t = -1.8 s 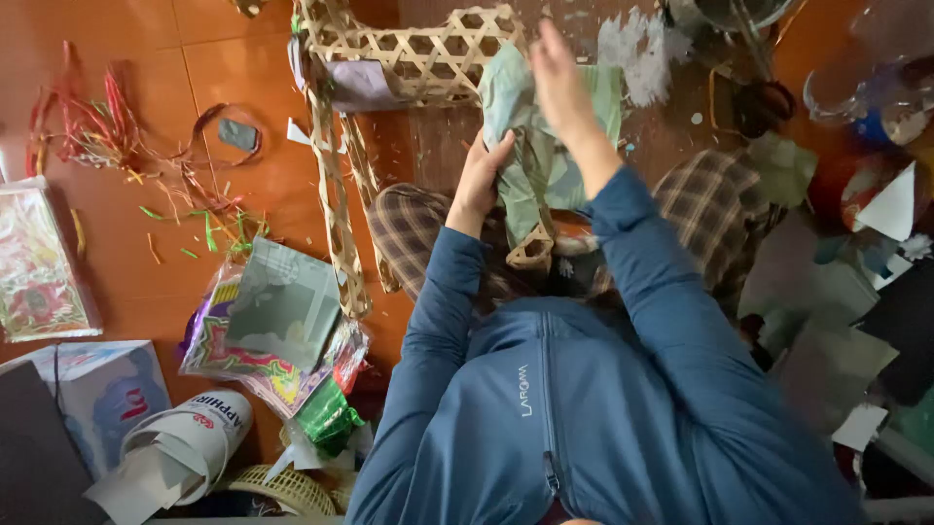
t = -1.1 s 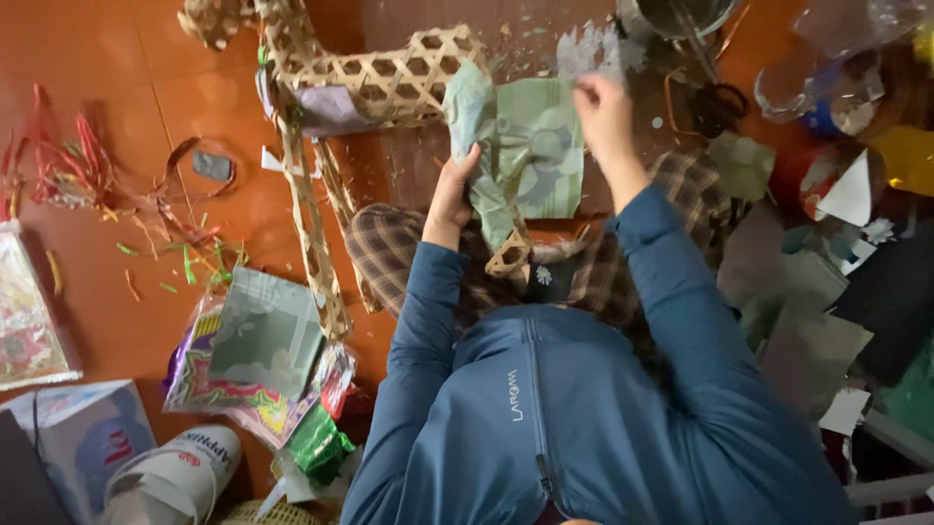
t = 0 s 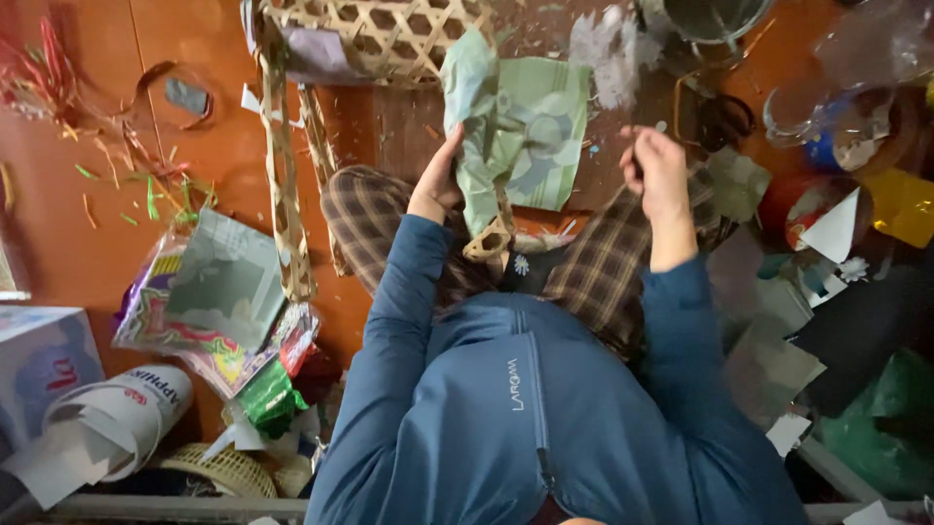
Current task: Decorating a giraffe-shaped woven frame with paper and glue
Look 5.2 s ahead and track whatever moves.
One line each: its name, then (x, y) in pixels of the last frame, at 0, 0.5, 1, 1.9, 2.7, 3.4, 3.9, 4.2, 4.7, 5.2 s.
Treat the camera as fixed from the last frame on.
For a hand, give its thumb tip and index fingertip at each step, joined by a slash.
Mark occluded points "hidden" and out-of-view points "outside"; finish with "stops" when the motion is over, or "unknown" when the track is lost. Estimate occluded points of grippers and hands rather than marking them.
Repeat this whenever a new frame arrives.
woven bamboo giraffe frame: (376, 41) (378, 39) (373, 39) outside outside stops
glue tongs with swab: (591, 131) (530, 164) (618, 139) (628, 116) outside (703, 29) (581, 147) (534, 85) (475, 195) (467, 99)
crumpled green paper sheet: (474, 128) (482, 124) (483, 118) outside (287, 14) stops
green cartoon-printed paper sheet: (544, 131) (544, 131) (544, 131) (544, 131) (505, 125) (508, 98) (506, 96) (500, 105) (501, 97) (495, 105)
left hand: (455, 114)/(484, 130) (465, 118)/(490, 129) (469, 130)/(494, 121) outside (461, 168)/(445, 167) (450, 146)/(447, 136) (449, 139)/(447, 138) (457, 150)/(453, 148) (463, 141)/(462, 140) (457, 148)/(455, 140)
right hand: (646, 129)/(626, 130) (574, 202)/(565, 184) (649, 189)/(640, 179) (651, 156)/(638, 148) (712, 31)/(717, 10) (652, 83)/(650, 65) (575, 196)/(571, 164) (560, 136)/(555, 101) (533, 244)/(522, 214) (506, 152)/(505, 125)

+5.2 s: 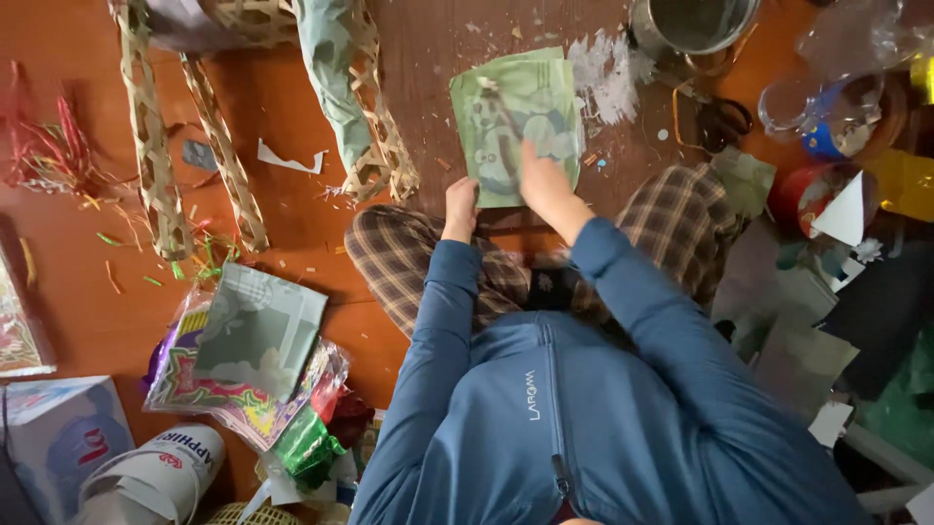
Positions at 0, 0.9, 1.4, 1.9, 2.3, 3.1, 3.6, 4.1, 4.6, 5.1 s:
woven bamboo giraffe frame: (241, 26) (241, 26) (241, 26) (241, 26) (241, 26) (144, 11) (177, 21) (318, 29) (341, 45) (357, 29)
glue tongs with swab: (505, 117) (582, 199) (657, 4) (326, 170) stops
crumpled green paper sheet: (333, 76) (333, 76) (333, 76) (333, 76) (333, 76) outside outside outside outside outside
green cartoon-printed paper sheet: (515, 128) (516, 133) (524, 114) (500, 105) (504, 79) (427, 215) (397, 241) (392, 252) (369, 190) (375, 160)
left hand: (478, 173)/(475, 166) (478, 172)/(477, 168) (489, 154)/(484, 149) (507, 140)/(502, 140) (219, 239)/(217, 235) outside/(19, 57) (45, 84)/(67, 59) (358, 201)/(364, 184) (302, 182)/(236, 156) (316, 148)/(288, 112)
right hand: (530, 170)/(527, 145) (604, 238)/(610, 237) (675, 35)/(655, 44) (528, 161)/(510, 142) (572, 100)/(565, 97) (417, 234)/(393, 221) (425, 276)/(385, 269) (317, 199)/(315, 207) (280, 120)/(289, 113) (320, 183)/(288, 144)

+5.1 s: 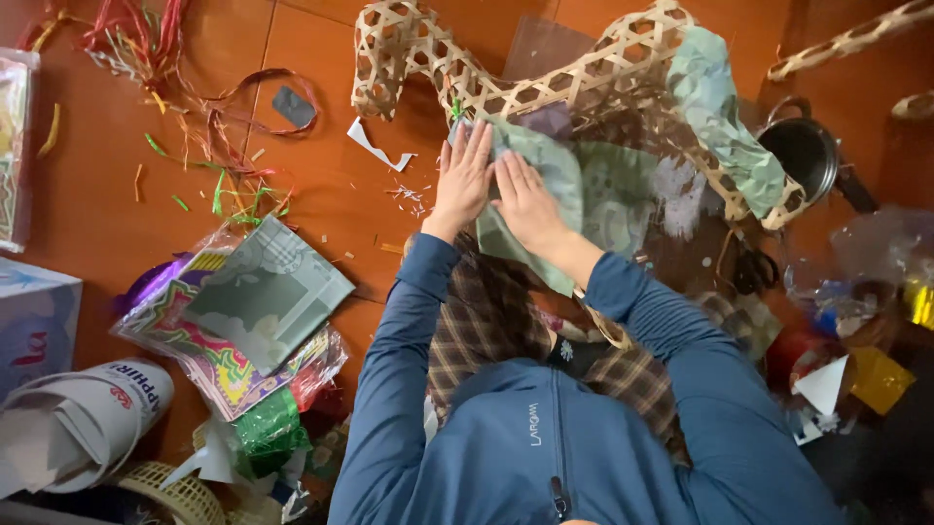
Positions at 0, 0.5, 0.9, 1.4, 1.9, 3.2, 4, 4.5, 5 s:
woven bamboo giraffe frame: (584, 90) (578, 98) (574, 105) (571, 110) (560, 111) (543, 79) (546, 105) (537, 64) (280, 32)
crumpled green paper sheet: (722, 117) (722, 117) (707, 132) (708, 155) (689, 156) (667, 104) (673, 138) (670, 87) (463, 145)
green cartoon-printed paper sheet: (537, 197) (514, 222) (514, 206) (513, 195) (500, 206) (477, 133) (499, 159) (482, 82) (470, 40)
left hand: (497, 166)/(489, 127) (495, 165)/(495, 122) (521, 160)/(483, 145) (513, 168)/(471, 140) (507, 177)/(454, 150) (483, 186)/(504, 183) (503, 139)/(502, 152) (525, 200)/(513, 186) (431, 145)/(408, 90)
right hand: (490, 197)/(496, 157) (493, 198)/(505, 171) (499, 194)/(508, 171) (554, 290)/(557, 237) (536, 209)/(527, 209) (473, 186)/(473, 155) (516, 248)/(519, 215) (556, 184)/(535, 148) (627, 229)/(620, 205)

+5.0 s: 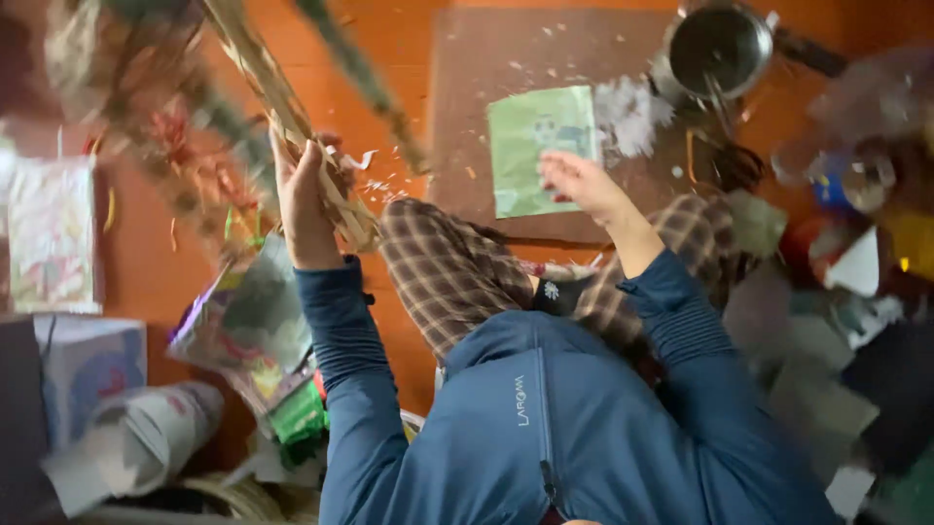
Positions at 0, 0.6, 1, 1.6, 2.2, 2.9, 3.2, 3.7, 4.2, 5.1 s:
woven bamboo giraffe frame: (175, 102) (245, 117) (217, 111) (217, 111) (217, 111) (217, 111) (217, 111) (217, 111) (217, 87) (271, 88)
glue tongs with swab: (718, 102) (743, 92) (735, 78) (585, 190) (527, 226) (580, 130) (713, 93) (679, 76) stops
crumpled green paper sheet: (380, 143) (266, 235) (242, 224) (242, 224) (242, 224) (242, 224) (242, 224) (242, 224) (271, 197) (254, 188)
green cartoon-printed paper sheet: (343, 55) (352, 130) (345, 134) (345, 134) (345, 134) (345, 134) (345, 134) hidden hidden hidden
green cartoon-printed paper sheet: (541, 149) (541, 149) (544, 166) (545, 163) (548, 165) (539, 169) (542, 176) (538, 132) (574, 149) (477, 175)
left hand: (309, 150)/(282, 112) (313, 170)/(351, 147) (520, 216)/(483, 202) (515, 212)/(509, 203) (514, 202)/(515, 202) (508, 209)/(507, 207) (515, 205)/(515, 203) (444, 158)/(450, 156) (360, 64)/(357, 68) (414, 167)/(431, 160)
right hand: (546, 175)/(539, 156) (735, 130)/(747, 112) (714, 138)/(712, 134) (615, 232)/(602, 203) (562, 281)/(556, 254) (599, 183)/(601, 162) (719, 128)/(728, 124) (571, 147)/(559, 140) (645, 155)/(610, 155) (446, 85)/(455, 82)

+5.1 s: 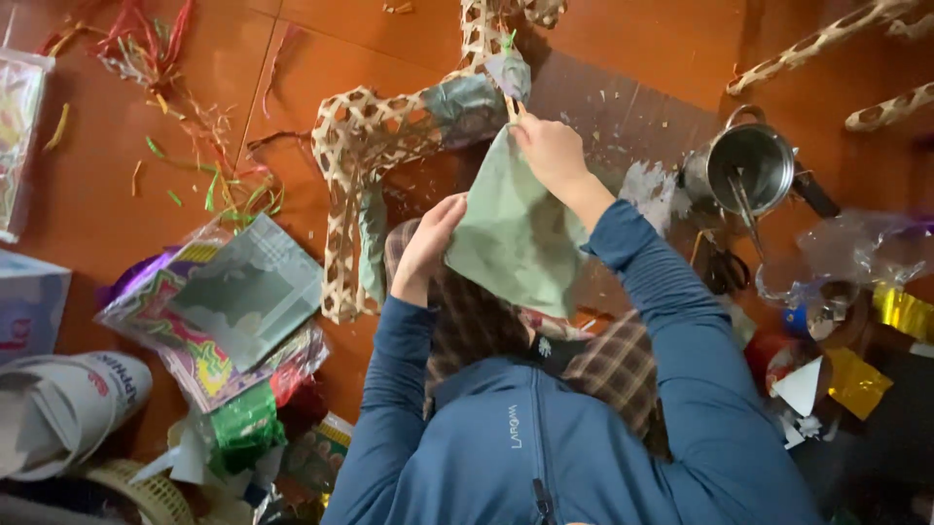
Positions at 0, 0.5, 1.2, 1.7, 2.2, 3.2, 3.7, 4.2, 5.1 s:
woven bamboo giraffe frame: (416, 124) (416, 124) (439, 149) (452, 133) (448, 121) (402, 133) (354, 182) (318, 243) (558, 213)
crumpled green paper sheet: (372, 241) (372, 241) (400, 266) (419, 244) (429, 223) (353, 260) (309, 310) (250, 384) (473, 432)
green cartoon-printed paper sheet: hidden hidden hidden hidden hidden hidden hidden (420, 285) (621, 358)
green cartoon-printed paper sheet: (515, 226) (513, 215) (530, 220) (535, 195) (549, 167) (495, 138) (460, 178) (407, 268) (667, 384)
left hand: (462, 204)/(478, 199) (461, 215)/(465, 222) (515, 167)/(513, 141) (530, 137)/(511, 82) (534, 131)/(512, 75) (508, 159)/(481, 137) (476, 186)/(444, 158) (271, 313)/(280, 308) (460, 267)/(451, 249)
right hand: (516, 131)/(524, 131) (528, 110)/(543, 130) (512, 164)/(534, 108) (526, 262)/(548, 192) (557, 191)/(524, 178) (528, 246)/(538, 216) (520, 263)/(513, 244) (510, 265)/(506, 236) (790, 212)/(752, 198)

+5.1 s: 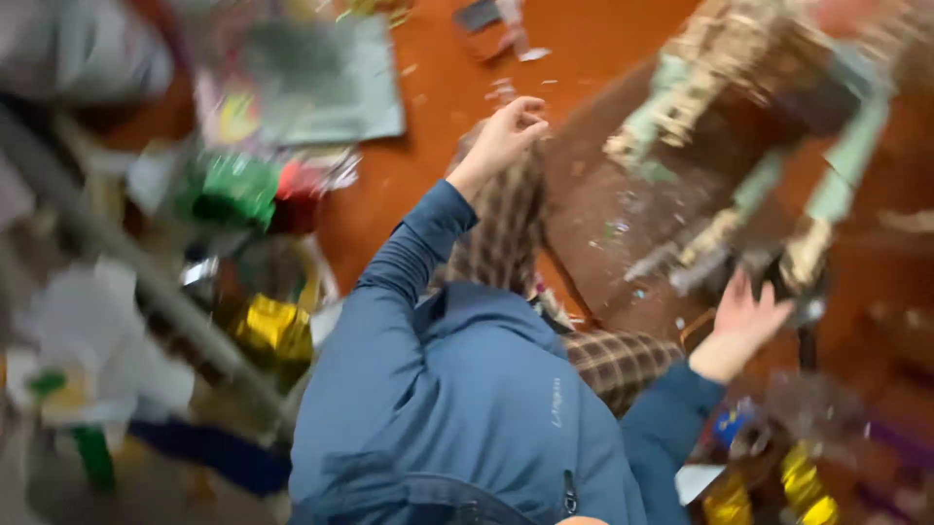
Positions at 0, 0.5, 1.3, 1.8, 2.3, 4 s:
stack of white and blue papers: hidden hidden hidden (240, 167) (169, 88) hidden
shiny green foil sheet: (233, 190) (284, 136) (254, 141) (254, 141) (224, 62) (236, 81)
left hand: (538, 129)/(540, 111) (369, 154)/(380, 170) (321, 177)/(306, 181) (274, 187)/(276, 186) (190, 112)/(171, 102) unknown
right hand: (795, 304)/(764, 283) (746, 277)/(745, 278) (738, 276)/(733, 274) (721, 274)/(718, 273) (711, 273)/(706, 270) (699, 261)/(710, 258)

